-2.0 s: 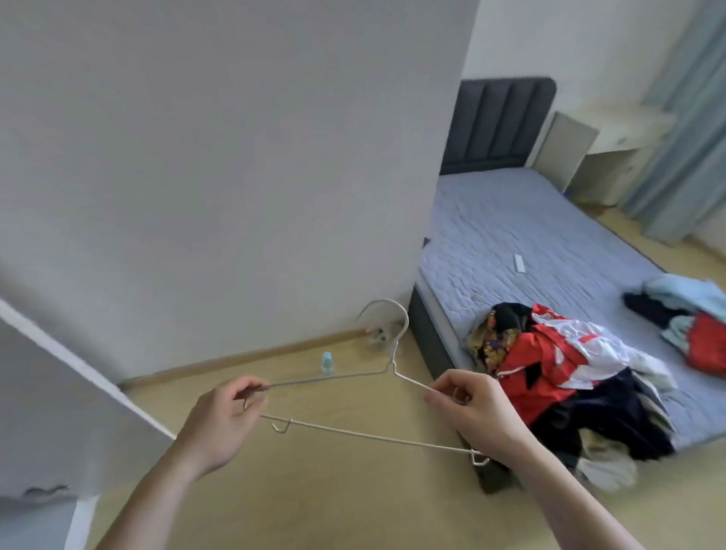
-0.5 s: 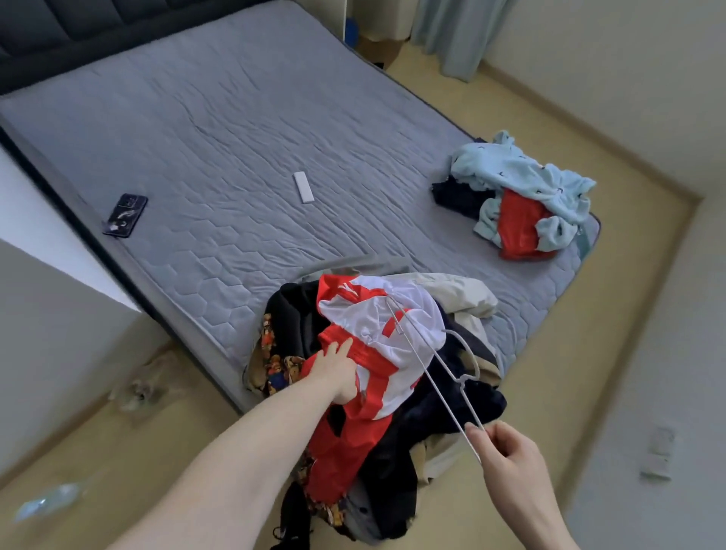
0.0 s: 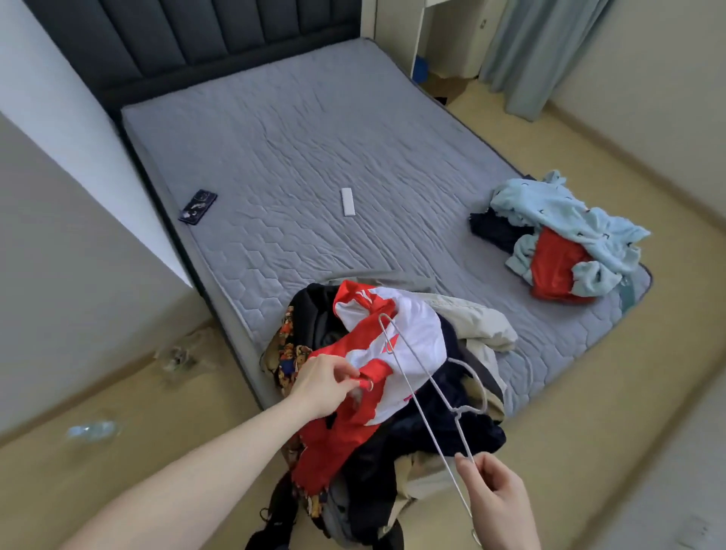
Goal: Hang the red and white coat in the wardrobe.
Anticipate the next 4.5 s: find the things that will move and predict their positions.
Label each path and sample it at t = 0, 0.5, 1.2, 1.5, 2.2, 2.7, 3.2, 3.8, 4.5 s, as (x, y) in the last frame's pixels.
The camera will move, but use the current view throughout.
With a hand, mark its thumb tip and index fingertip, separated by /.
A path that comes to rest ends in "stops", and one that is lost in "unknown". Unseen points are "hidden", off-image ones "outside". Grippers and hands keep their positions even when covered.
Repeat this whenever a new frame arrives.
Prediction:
white wire hanger: (437, 414) (345, 486) hidden hidden hidden hidden hidden hidden hidden
left hand: (365, 379)/(358, 376) outside unknown
right hand: (455, 458)/(481, 493) outside unknown

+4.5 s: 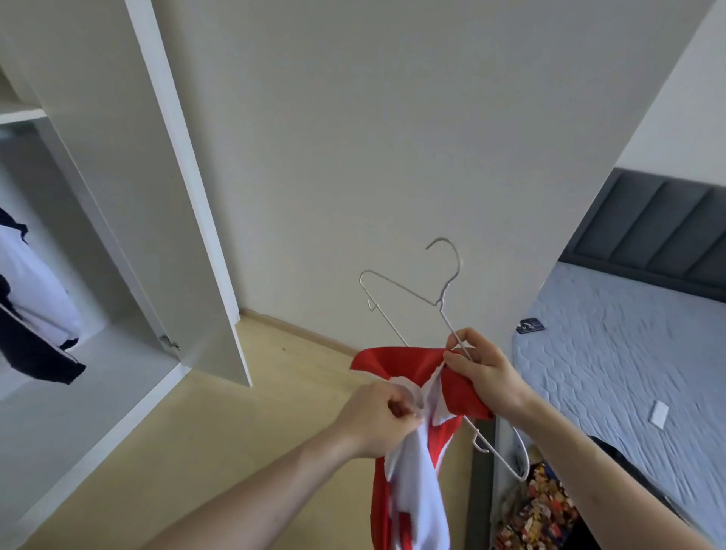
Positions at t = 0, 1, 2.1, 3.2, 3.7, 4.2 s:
white wire hanger: (431, 335) (444, 328) (417, 326) (424, 309) (422, 244) (407, 250)
red and white coat: (414, 442) (388, 396) (287, 373) (335, 352) (316, 338) (320, 346)
left hand: (419, 413)/(410, 426) (310, 318)/(308, 330) (304, 253)/(285, 270) (376, 238)/(378, 242) (358, 182)/(367, 188) (337, 187)/(347, 192)
right hand: (445, 354)/(448, 353) (464, 355)/(466, 355) (461, 315)/(464, 335) (471, 292)/(453, 307) (410, 353)/(405, 378) (400, 336)/(401, 342)

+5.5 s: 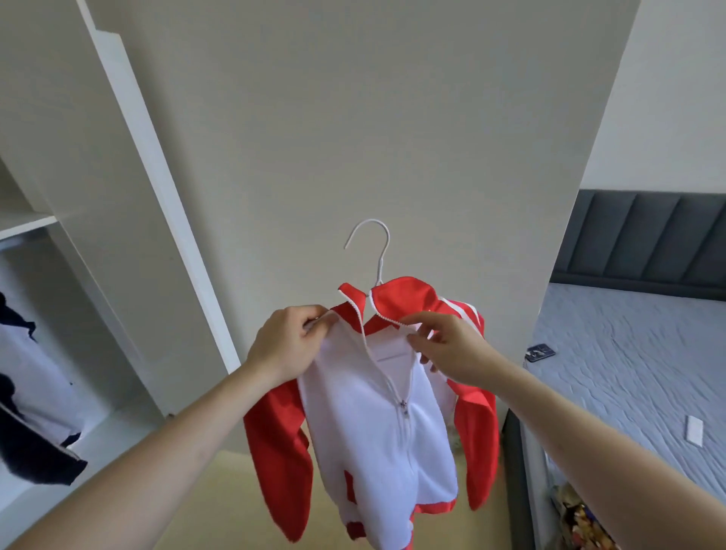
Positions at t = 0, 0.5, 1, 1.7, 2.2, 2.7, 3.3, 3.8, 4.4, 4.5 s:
white wire hanger: (378, 297) (379, 274) (409, 279) (431, 331) (419, 332) (418, 340) (427, 359) (421, 376) (410, 364) (412, 356)
red and white coat: (372, 408) (369, 382) (395, 402) (414, 447) (410, 440) (402, 444) (395, 472) (370, 485) (397, 463) (402, 459)
left hand: (331, 313)/(328, 330) (334, 298)/(311, 325) (365, 308)/(340, 334) (379, 355)/(368, 347) (429, 453)/(415, 411) (412, 422)/(393, 429) (387, 450)/(368, 447) (364, 466)/(343, 465) (373, 413)/(345, 418) (386, 414)/(358, 418)
right hand: (411, 335)/(398, 323) (410, 403)/(410, 388) (403, 405)/(407, 405) (475, 397)/(466, 411) (429, 382)/(423, 394) (434, 371)/(430, 371) (435, 371)/(431, 373) (421, 392)/(422, 397) (424, 396)/(422, 408) (421, 389)/(422, 396)

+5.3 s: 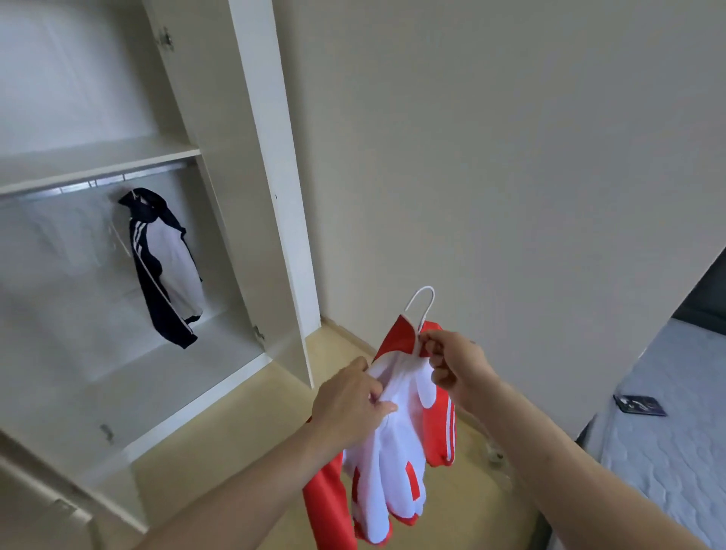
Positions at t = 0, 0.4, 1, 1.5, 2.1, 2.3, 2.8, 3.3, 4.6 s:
white wire hanger: (417, 338) (358, 354) (187, 280) (150, 219) (182, 186) (180, 185) (173, 177) (166, 171) hidden
red and white coat: (388, 437) (351, 446) (230, 369) (201, 307) (224, 254) (219, 251) (197, 241) (194, 236) (188, 233)
left hand: (397, 403)/(371, 407) (325, 391)/(295, 402) (163, 310)/(124, 321) (126, 253)/(115, 257) (102, 190)/(99, 185) (88, 184)/(80, 173) (86, 169)/(75, 160) (97, 163)/(83, 161) (96, 161)/(82, 161)
right hand: (422, 342)/(426, 342) (402, 335)/(395, 345) (278, 312)/(288, 326) (219, 254)/(225, 269) (217, 222)/(213, 228) (209, 217)/(208, 226) (196, 205)/(191, 209) (188, 193)/(184, 199) (133, 220)/(128, 216)

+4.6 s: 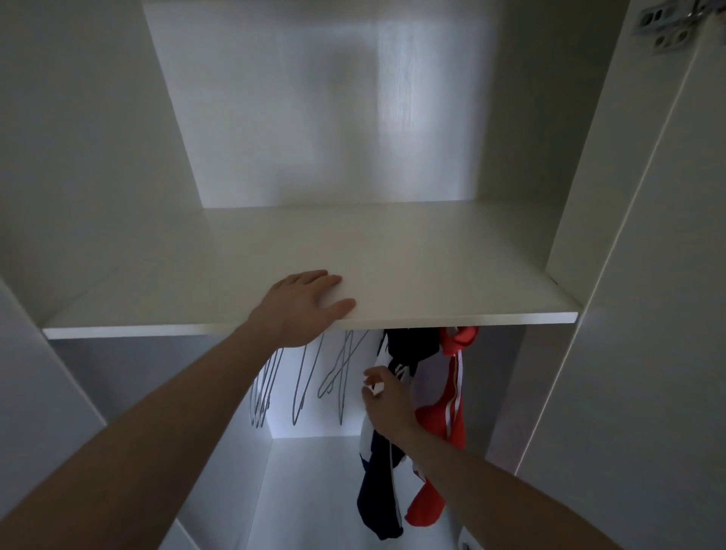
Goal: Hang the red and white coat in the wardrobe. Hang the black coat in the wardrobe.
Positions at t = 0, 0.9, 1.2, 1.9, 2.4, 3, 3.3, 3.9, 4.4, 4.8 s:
notched white wire hanger: (340, 365) (323, 372) (334, 373) (372, 371) (364, 386) outside outside hidden hidden hidden
left hand: (350, 299)/(337, 274) (349, 298)/(338, 273) (349, 297)/(337, 273) (349, 298)/(337, 276) (346, 299)/(336, 273) (338, 386)/(349, 342) outside unknown
right hand: (367, 387)/(364, 376) (325, 364)/(337, 375) (341, 363)/(337, 371) (386, 402)/(377, 404) (402, 459)/(390, 467) outside outside unknown

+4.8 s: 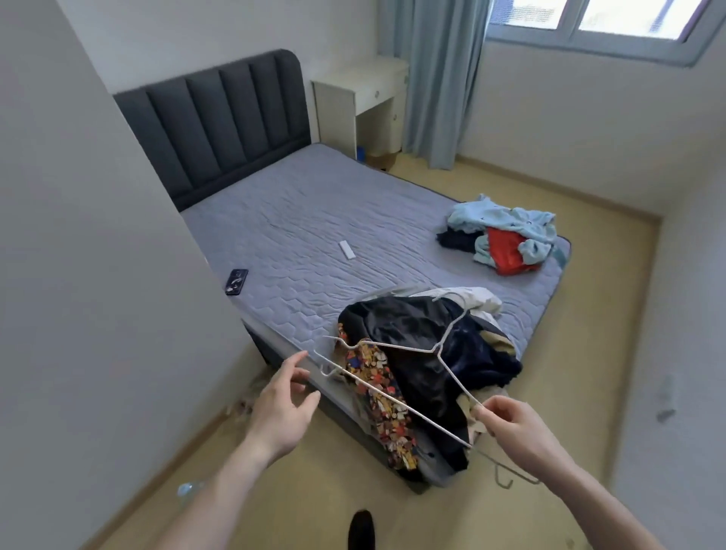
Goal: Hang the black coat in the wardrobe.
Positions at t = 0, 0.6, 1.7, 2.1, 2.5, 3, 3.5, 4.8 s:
notched white wire hanger: (425, 383) (489, 321) (467, 278) (460, 260) (414, 275) (383, 376) (308, 325) (373, 305)
black coat with patterned lining: (403, 363) (403, 363) (412, 324) (426, 297) (401, 347) (359, 455) (374, 439) (377, 441)
left hand: (318, 395)/(313, 357) (393, 348)/(390, 344) (412, 322)/(405, 325) (414, 291)/(415, 289) (373, 323)/(373, 325) (291, 407)/(300, 399) outside (293, 446)/(295, 480)
right hand: (474, 406)/(480, 427) (517, 348)/(523, 363) (494, 299)/(505, 293) (469, 273)/(472, 274) (421, 295)/(419, 293) (381, 390)/(376, 397) (345, 361)/(354, 375) (395, 339)/(413, 342)

